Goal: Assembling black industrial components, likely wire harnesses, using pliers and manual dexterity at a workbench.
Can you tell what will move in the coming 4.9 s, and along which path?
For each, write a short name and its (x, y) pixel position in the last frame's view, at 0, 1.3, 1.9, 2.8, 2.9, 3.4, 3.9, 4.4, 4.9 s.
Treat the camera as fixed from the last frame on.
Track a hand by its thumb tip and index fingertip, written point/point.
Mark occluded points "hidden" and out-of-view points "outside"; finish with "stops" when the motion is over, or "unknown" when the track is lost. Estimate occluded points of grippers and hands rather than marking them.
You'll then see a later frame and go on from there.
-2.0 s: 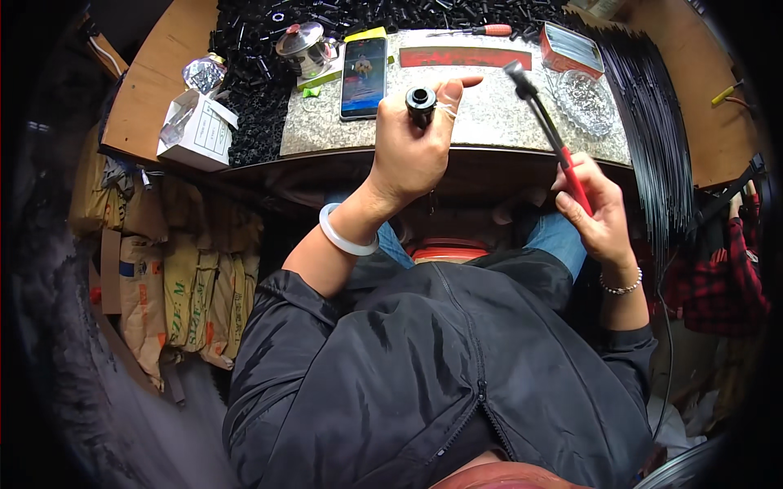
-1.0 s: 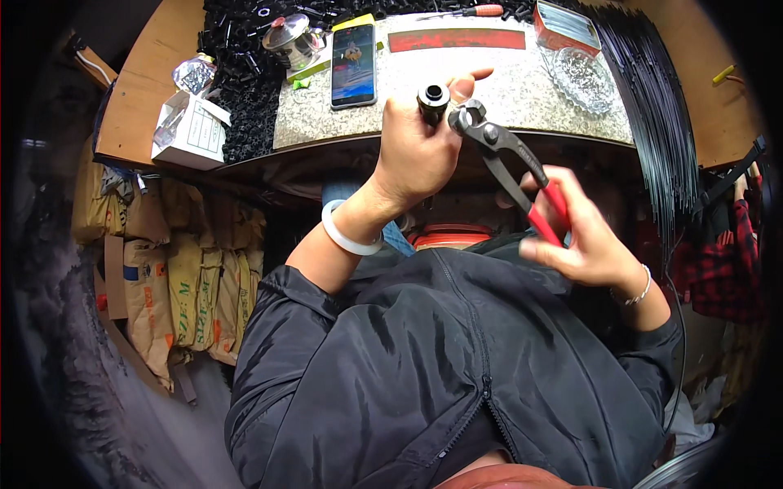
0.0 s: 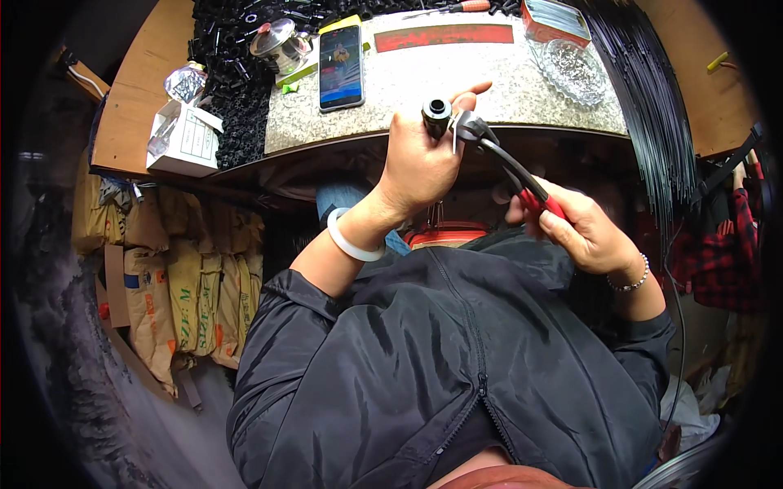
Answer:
red-handled pincer pliers: (514, 167) (575, 63) (610, 88) (534, 221) (542, 228) (498, 267) (488, 270) (491, 67) (506, 144)
black rib assembly with round hub: (436, 117) (437, 119) (452, 129) (444, 151) (446, 154) (457, 152) (456, 150) (450, 132) (403, 101)
left hand: (476, 99)/(487, 86) (475, 97)/(489, 87) (492, 114)/(505, 108) (497, 138)/(509, 138) (499, 140)/(512, 140) (505, 138)/(517, 114) (512, 150)/(516, 110) (490, 132)/(494, 105) (440, 79)/(458, 62)
right hand: (540, 223)/(512, 178) (585, 81)/(599, 78) (552, 89)/(556, 86) (512, 145)/(528, 130) (513, 146)/(531, 132) (488, 180)/(502, 154) (477, 185)/(487, 152) (465, 135)/(492, 102) (537, 187)/(507, 153)

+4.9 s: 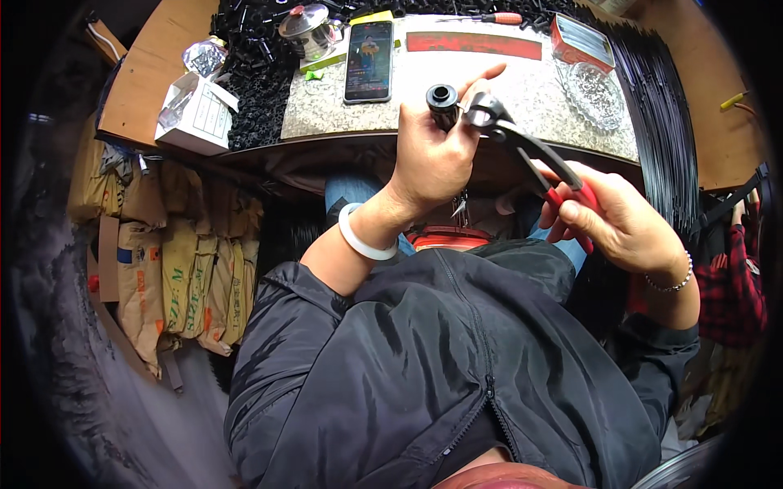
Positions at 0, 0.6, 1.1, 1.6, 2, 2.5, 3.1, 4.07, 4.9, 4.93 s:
red-handled pincer pliers: (536, 159) (535, 152) (545, 137) (538, 118) (534, 110) stops
black rib assembly with round hub: (443, 104) (441, 98) (441, 87) (509, 100) (519, 118) (236, 241) hidden hidden hidden hidden
left hand: (484, 89)/(500, 75) (477, 78)/(497, 74) (473, 67)/(494, 61) (534, 117)/(535, 99) (476, 201)/(471, 182) (260, 262)/(232, 249) (346, 298)/(323, 290) (400, 131)/(383, 93) stops
right hand: (562, 204)/(534, 168) (559, 191)/(544, 198) (570, 175)/(567, 174) (542, 126)/(550, 99) (536, 152)/(543, 136) (521, 147)/(523, 133) (514, 141)/(515, 127) (565, 180)/(568, 171) (560, 219)/(562, 218) (560, 219)/(562, 218)

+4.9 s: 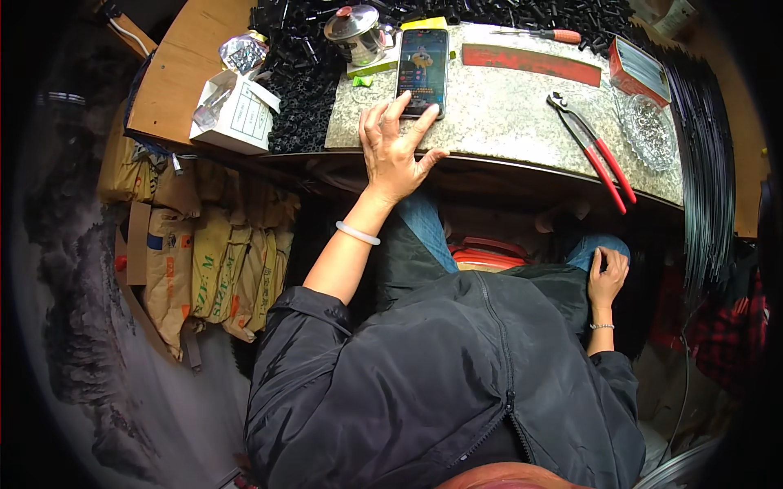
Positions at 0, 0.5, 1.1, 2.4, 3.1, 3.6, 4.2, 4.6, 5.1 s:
left hand: (451, 152)/(437, 114) (451, 151)/(435, 108) (451, 150)/(438, 111) (452, 150)/(437, 113) (451, 148)/(435, 106) (499, 380)/(573, 197) (508, 444)/(627, 332) (515, 240)/(527, 198) (527, 233)/(537, 212)
right hand: (599, 251)/(601, 250) (600, 250)/(601, 250) (600, 250)/(601, 251) (600, 251)/(602, 252) (601, 250)/(602, 252) (584, 255)/(588, 256) (699, 279)/(714, 286) (695, 265)/(709, 271) (707, 277)/(717, 277)

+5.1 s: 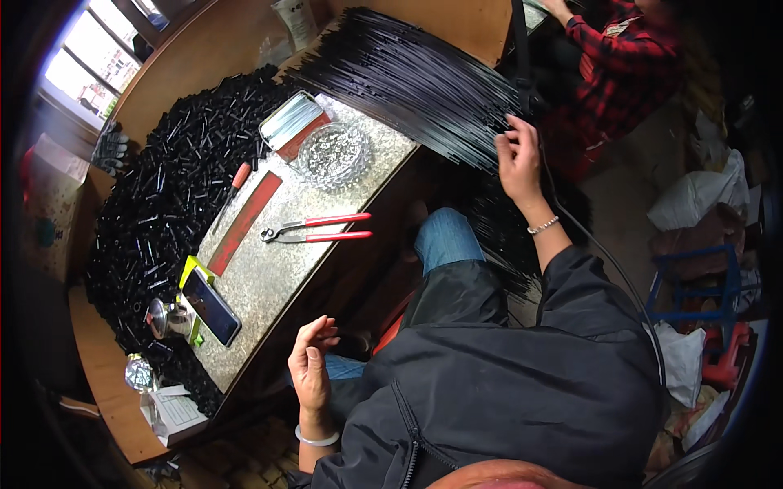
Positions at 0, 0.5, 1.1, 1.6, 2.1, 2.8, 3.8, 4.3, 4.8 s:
bunch of loose black ribs: hidden hidden hidden hidden hidden (407, 40) (401, 2) outside (192, 210)
left hand: (311, 350)/(320, 318) (322, 337)/(333, 312) (341, 330)/(345, 308) (353, 321)/(358, 303) (354, 322)/(359, 304) (345, 315)/(348, 298) (358, 323)/(360, 305) (346, 313)/(318, 279) (215, 195)/(149, 206)
right hand: (495, 136)/(505, 118) (519, 161)/(521, 165) (470, 67)/(480, 63) (456, 75)/(466, 69) (478, 81)/(487, 90) (442, 50)/(443, 48) (441, 19)/(452, 19) (395, 13)/(414, 12) (285, 249)/(277, 231)

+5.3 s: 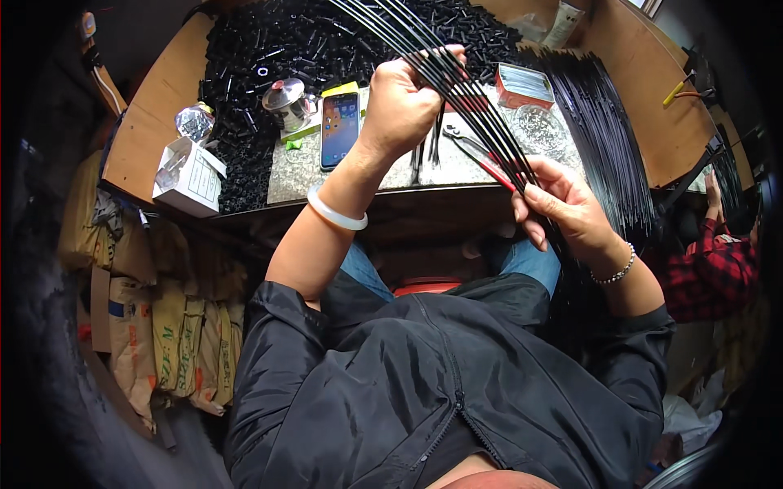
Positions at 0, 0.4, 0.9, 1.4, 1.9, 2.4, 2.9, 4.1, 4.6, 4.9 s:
red-handled pincer pliers: (482, 156) (482, 156) (482, 156) (482, 156) (488, 155) (521, 154) stops
bunch of loose black ribs: (465, 104) (468, 121) (514, 115) (433, 142) (434, 147) (432, 141) (430, 135) (424, 129) (434, 139) (432, 141)
single hinged black rib: hidden hidden hidden hidden hidden hidden hidden (441, 126) (577, 98) (600, 135)
left hand: (445, 82)/(465, 55) (460, 92)/(474, 71) (446, 134)/(458, 121) (445, 170)/(461, 131) (450, 204)/(477, 185) (444, 199)/(479, 186) (448, 199)/(480, 186) (447, 207)/(444, 134) (454, 207)/(471, 173) (449, 202)/(469, 180)
right hand: (530, 181)/(506, 168) (539, 187)/(506, 171) (540, 226)/(530, 244) (461, 217)/(461, 223) (511, 185)/(519, 166) (476, 141)/(466, 126) (459, 132)/(439, 115) (433, 108)/(439, 123) (661, 39)/(654, 42) unknown

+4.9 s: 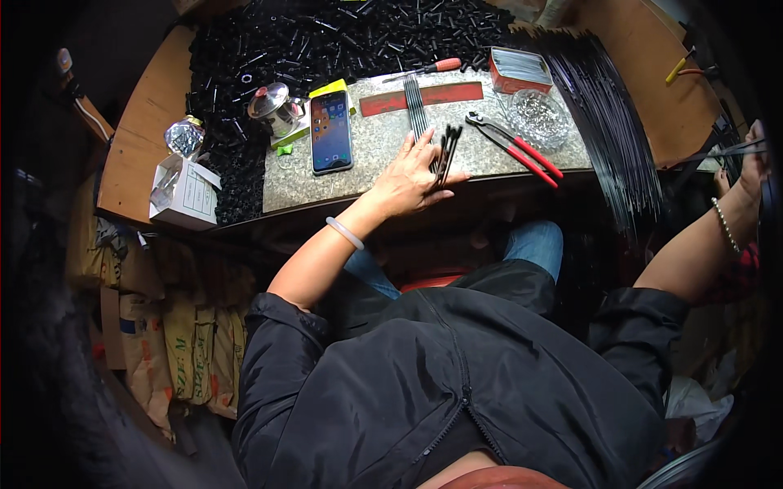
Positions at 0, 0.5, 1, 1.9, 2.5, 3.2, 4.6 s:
red-handled pincer pliers: (514, 145) (514, 145) (514, 145) (544, 201) (501, 242) (530, 230) (510, 267)
bunch of loose black ribs: (425, 137) (432, 153) stops
single hinged black rib: (603, 121) (648, 223) (373, 306) (436, 259) (452, 259) (450, 245) (445, 253)
left hand: (448, 198)/(468, 173) (447, 284)/(438, 230) (352, 304)/(395, 243) (443, 278)/(461, 272) (455, 272)/(468, 275) (451, 255)/(457, 252) (447, 259)/(453, 250)

